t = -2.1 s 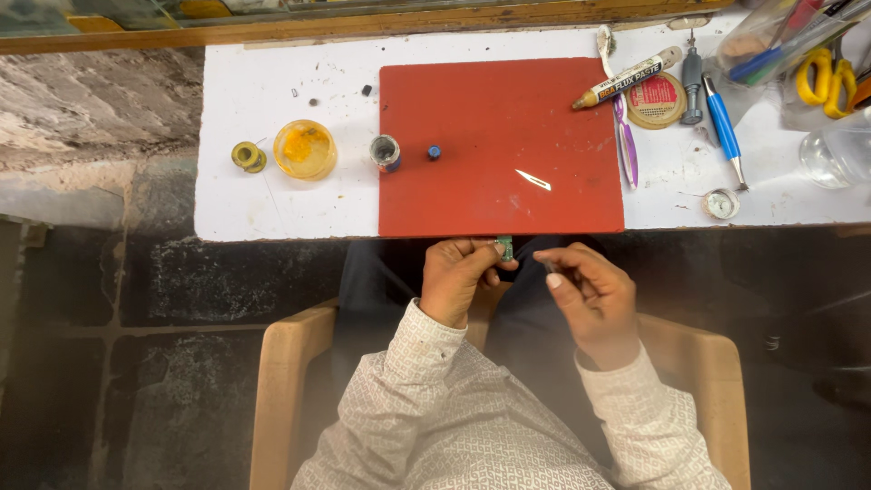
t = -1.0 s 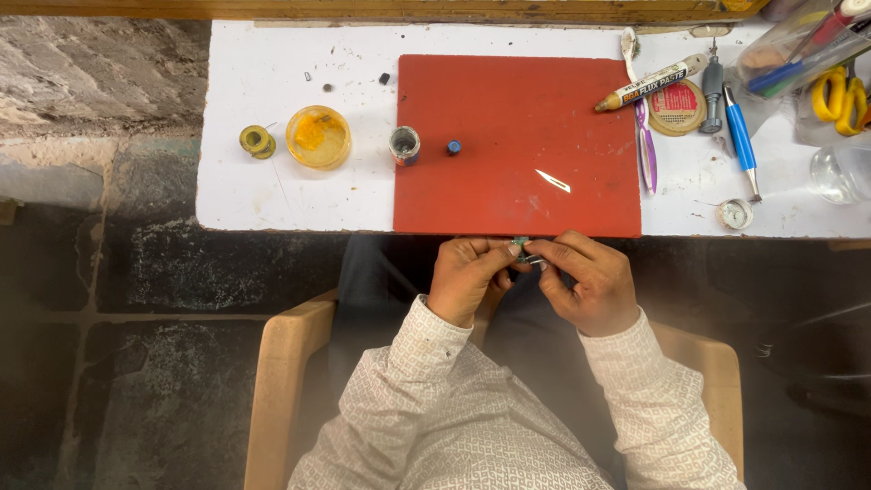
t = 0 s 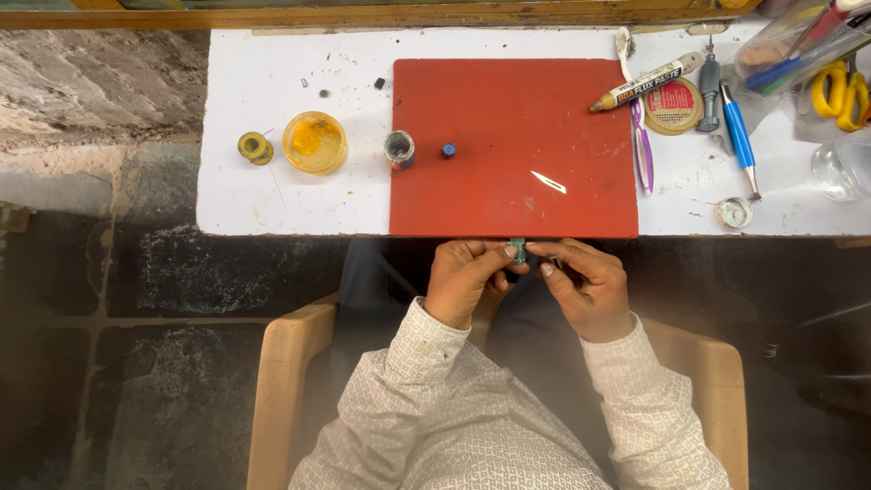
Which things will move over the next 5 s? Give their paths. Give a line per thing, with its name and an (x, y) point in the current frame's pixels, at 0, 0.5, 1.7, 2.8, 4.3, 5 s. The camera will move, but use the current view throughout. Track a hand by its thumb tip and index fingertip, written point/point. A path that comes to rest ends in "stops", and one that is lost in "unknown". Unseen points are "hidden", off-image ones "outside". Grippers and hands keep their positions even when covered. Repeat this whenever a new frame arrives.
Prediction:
metal tweezers: (555, 264) (583, 253) (566, 266) (540, 272) (540, 275) (530, 270)
right hand: (543, 264)/(534, 246) (579, 258)/(559, 246) (555, 265)/(545, 250) (551, 266)/(524, 243) (552, 267)/(529, 245) (544, 268)/(525, 242)

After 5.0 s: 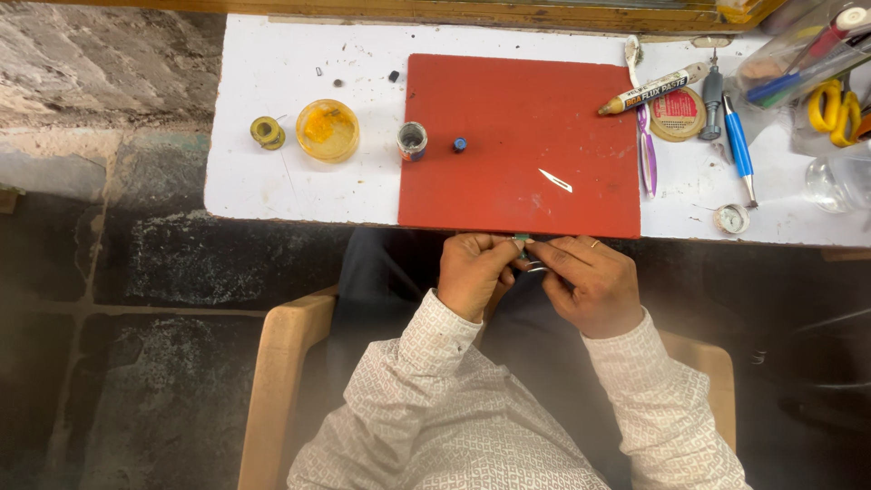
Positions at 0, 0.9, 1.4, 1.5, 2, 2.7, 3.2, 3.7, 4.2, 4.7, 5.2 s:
metal tweezers: (538, 267) (532, 263) (541, 259) (544, 258) (551, 256) (536, 262) (527, 268) (540, 265) (552, 266) (562, 266) (610, 267)
right hand: (551, 265)/(534, 239) (550, 260)/(532, 240) (553, 259)/(536, 237) (551, 260)/(534, 241) (553, 257)/(536, 243) (550, 259)/(535, 239) (547, 265)/(533, 244) (550, 270)/(530, 243) (550, 270)/(532, 245) (550, 269)/(542, 244) (603, 282)/(607, 255)

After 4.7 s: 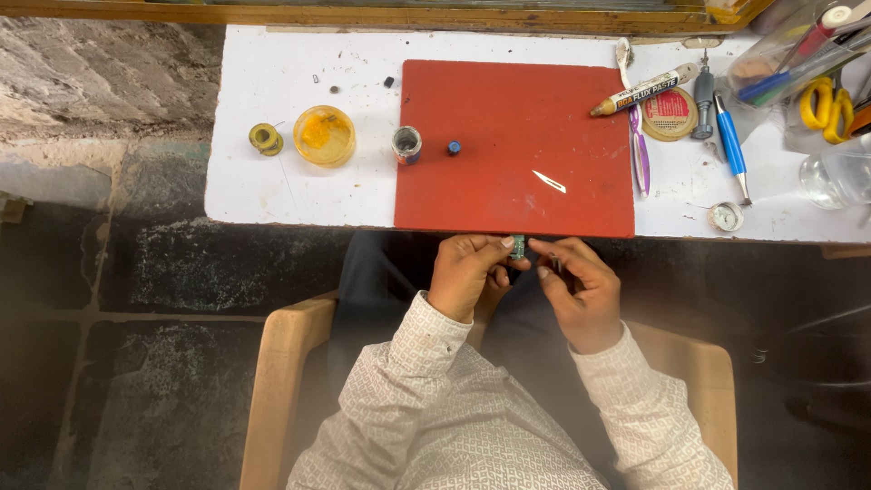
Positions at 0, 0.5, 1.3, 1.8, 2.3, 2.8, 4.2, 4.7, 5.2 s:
metal tweezers: (555, 267) (603, 267) (679, 261) hidden hidden hidden (552, 280) (659, 266) (335, 133)
black hot air gun with hose: hidden hidden hidden outside outside (807, 219) (372, 327) (324, 287) (419, 274)
left hand: (506, 239)/(517, 247) (506, 242)/(515, 255) (424, 275)/(412, 304) (410, 292)/(400, 289) (416, 303)/(409, 302) (544, 398)/(533, 336) (431, 299)/(415, 290) (372, 247)/(365, 249) (460, 258)/(452, 254)
right hand: (545, 270)/(536, 245) (596, 282)/(599, 255) (674, 287)/(694, 248) outside unknown

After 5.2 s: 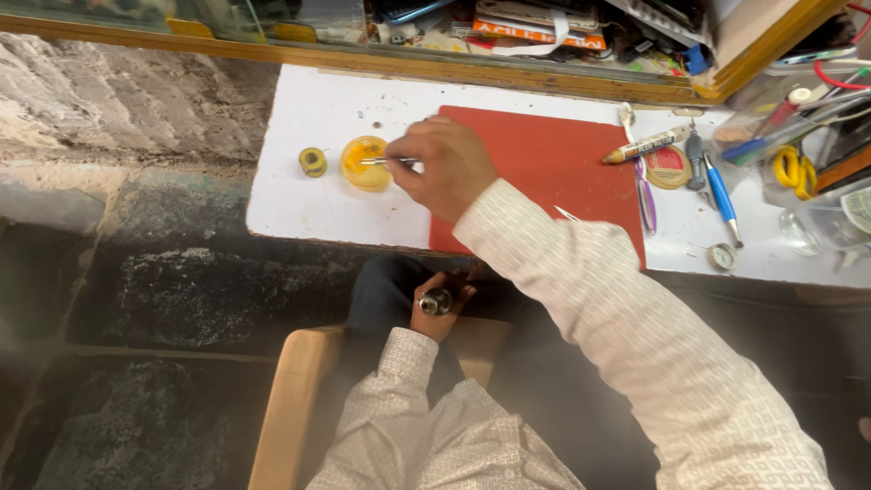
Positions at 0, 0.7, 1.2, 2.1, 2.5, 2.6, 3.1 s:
metal tweezers: (392, 161) (518, 197) (599, 294) (593, 292) (587, 290) stops
black hot air gun with hose: (435, 301) (459, 304) (531, 304) (528, 300) (522, 297) stops
left hand: (473, 290)/(464, 286) (492, 303)/(479, 297) (540, 316)/(531, 296) (540, 316)/(531, 285) stops
right hand: (392, 164)/(395, 160) (544, 209)/(539, 197) (619, 303)/(625, 290) (609, 300)/(616, 289) (605, 300)/(611, 286) stops

